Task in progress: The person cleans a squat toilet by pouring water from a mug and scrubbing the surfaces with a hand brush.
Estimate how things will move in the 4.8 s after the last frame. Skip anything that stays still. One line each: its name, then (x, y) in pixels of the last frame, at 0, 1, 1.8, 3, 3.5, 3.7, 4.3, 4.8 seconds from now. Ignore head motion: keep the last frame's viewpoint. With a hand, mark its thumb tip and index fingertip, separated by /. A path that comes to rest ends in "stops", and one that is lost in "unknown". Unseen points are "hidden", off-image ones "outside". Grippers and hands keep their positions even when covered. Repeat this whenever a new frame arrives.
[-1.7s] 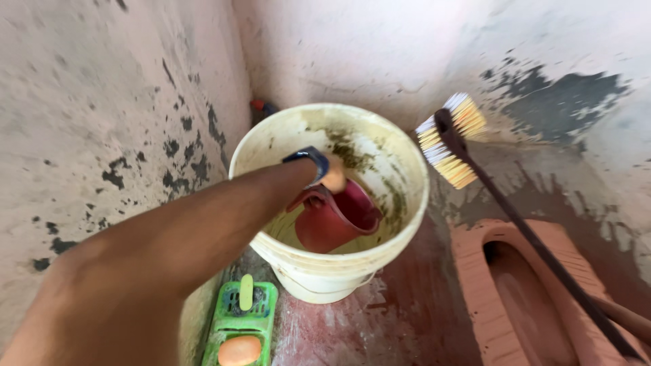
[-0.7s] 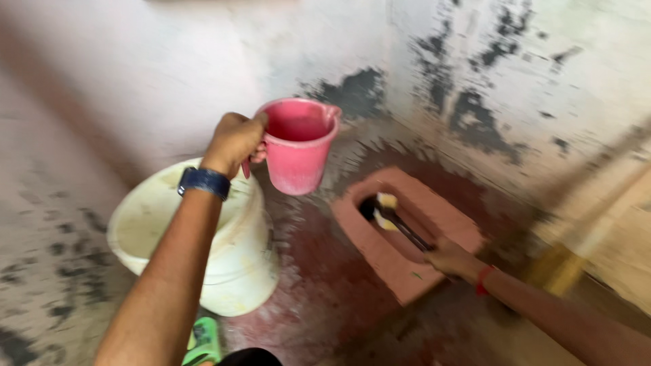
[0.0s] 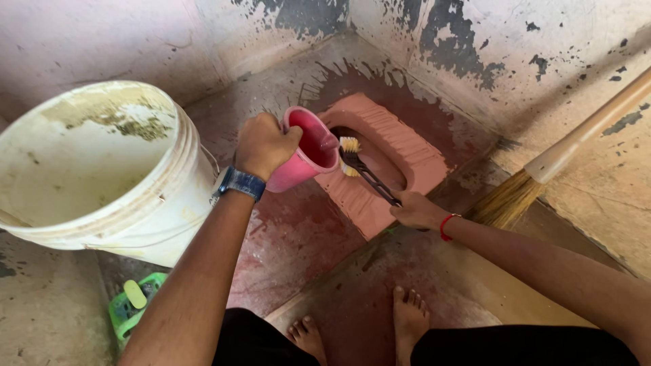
pink plastic mug: (303, 151) (284, 150) (324, 153) (319, 174) (314, 168) (313, 169) (316, 163) (320, 167)
dark-handled toilet brush: (372, 182) (338, 163) (356, 169) (360, 185) (363, 185) (355, 179) (375, 194) (368, 188)
left hand: (295, 127)/(279, 140) (326, 132)/(314, 135) (363, 151)/(337, 156) (321, 148)/(305, 154) (313, 142)/(301, 147) (309, 141)/(298, 147) (306, 134)/(307, 134) (313, 140)/(304, 142)
right hand: (394, 209)/(392, 194) (365, 211)/(370, 213) (350, 215)/(351, 209) (370, 218)/(376, 201) (380, 221)/(384, 221) (370, 213)/(374, 205) (393, 229)/(400, 220) (390, 238)/(395, 215)

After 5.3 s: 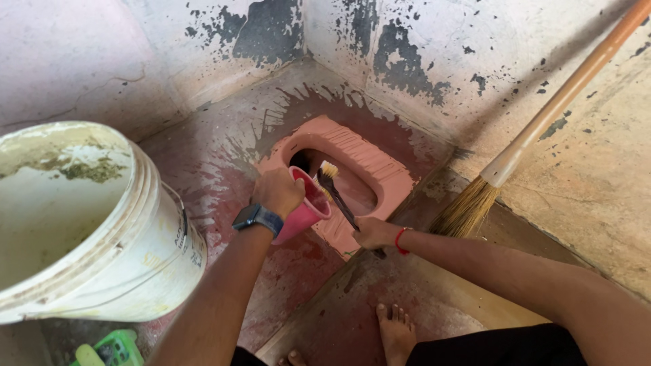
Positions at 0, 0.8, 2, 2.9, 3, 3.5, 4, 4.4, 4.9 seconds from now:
pink plastic mug: (304, 205) (294, 199) (294, 195) (294, 195) (294, 194) (299, 188) (301, 193) (300, 190) (302, 183)
dark-handled toilet brush: (344, 206) (321, 192) (356, 217) (393, 189) (387, 179) (422, 191) (409, 197) (413, 190) (410, 194)
left hand: (300, 180)/(288, 182) (281, 169)/(272, 177) (277, 167)/(270, 173) (279, 168)/(271, 170) (278, 169)/(272, 172) (283, 164)/(277, 168) (286, 165)/(281, 170) (286, 164)/(279, 168) (287, 155)/(283, 171)
right hand: (352, 232)/(359, 233) (335, 222)/(343, 224) (381, 246)/(376, 229) (427, 225)/(420, 203) (422, 208)/(410, 184) (446, 226)/(447, 206) (429, 232)/(433, 212) (427, 225)/(434, 205) (430, 234)/(433, 211)

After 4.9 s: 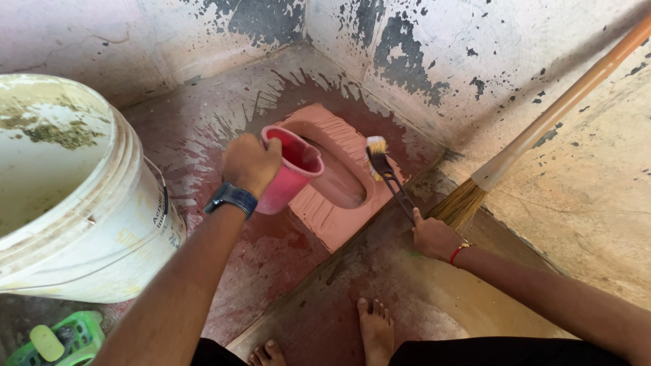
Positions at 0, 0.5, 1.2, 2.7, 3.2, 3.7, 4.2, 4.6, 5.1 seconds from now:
dark-handled toilet brush: (397, 188) (408, 195) (402, 191) (409, 196) (386, 184) (378, 165) (380, 153) (374, 149) (360, 152)
left hand: (275, 139)/(269, 156) (266, 127)/(264, 146) (269, 127)/(270, 145) (259, 139)/(260, 154) (264, 141)/(263, 156) (260, 146)/(262, 163) stops
right hand: (414, 230)/(419, 207) (425, 235)/(431, 214) (424, 230)/(428, 208) (433, 241)/(436, 217) (413, 222)/(413, 200) (402, 193)/(402, 180) (395, 183)/(396, 170) (390, 176)/(389, 167) (385, 184)/(384, 172)

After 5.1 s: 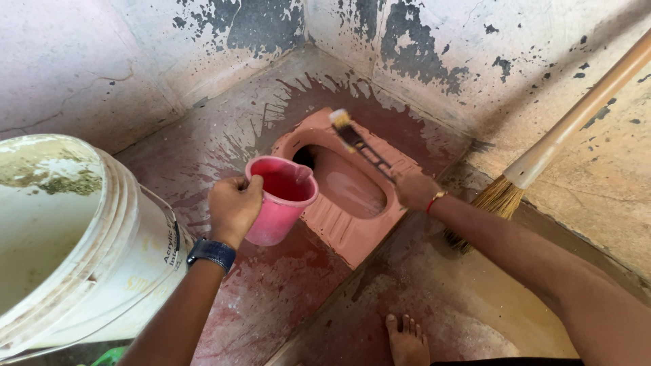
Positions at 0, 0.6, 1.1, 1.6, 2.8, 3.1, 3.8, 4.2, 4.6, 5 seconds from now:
dark-handled toilet brush: (371, 156) (380, 152) (369, 152) (356, 147) (363, 163) (380, 177) (357, 161) (390, 182) (390, 210) (375, 194)
left hand: (257, 176)/(262, 191) (257, 177)/(259, 192) (252, 179)/(251, 194) (245, 178)/(248, 194) (245, 175)/(248, 191) (243, 178)/(245, 196) (248, 178)/(249, 194) (249, 176)/(250, 185) stops
right hand: (401, 188)/(400, 174) (405, 183)/(403, 164) (388, 177)/(386, 160) (386, 177)/(385, 163) (398, 193)/(389, 172) (427, 199)/(407, 186) (394, 189)/(377, 167) (444, 204)/(418, 188) (433, 240)/(416, 218) (407, 221)/(397, 200)

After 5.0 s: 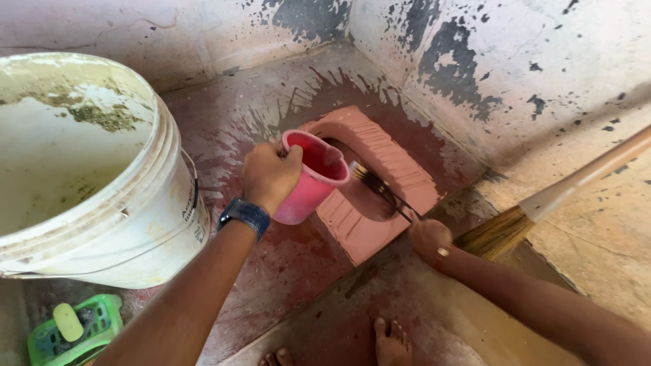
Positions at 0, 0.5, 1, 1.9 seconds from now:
pink plastic mug: (310, 177) (308, 176) (314, 184) (323, 193)
dark-handled toilet brush: (393, 200) (404, 198) (382, 184) (400, 216)
left hand: (295, 148)/(292, 163) (292, 146)/(290, 160) (300, 154)/(294, 167) (314, 162)/(305, 172)
right hand: (420, 234)/(413, 211) (432, 246)/(434, 237) (406, 209)/(408, 194) (427, 238)/(428, 234)

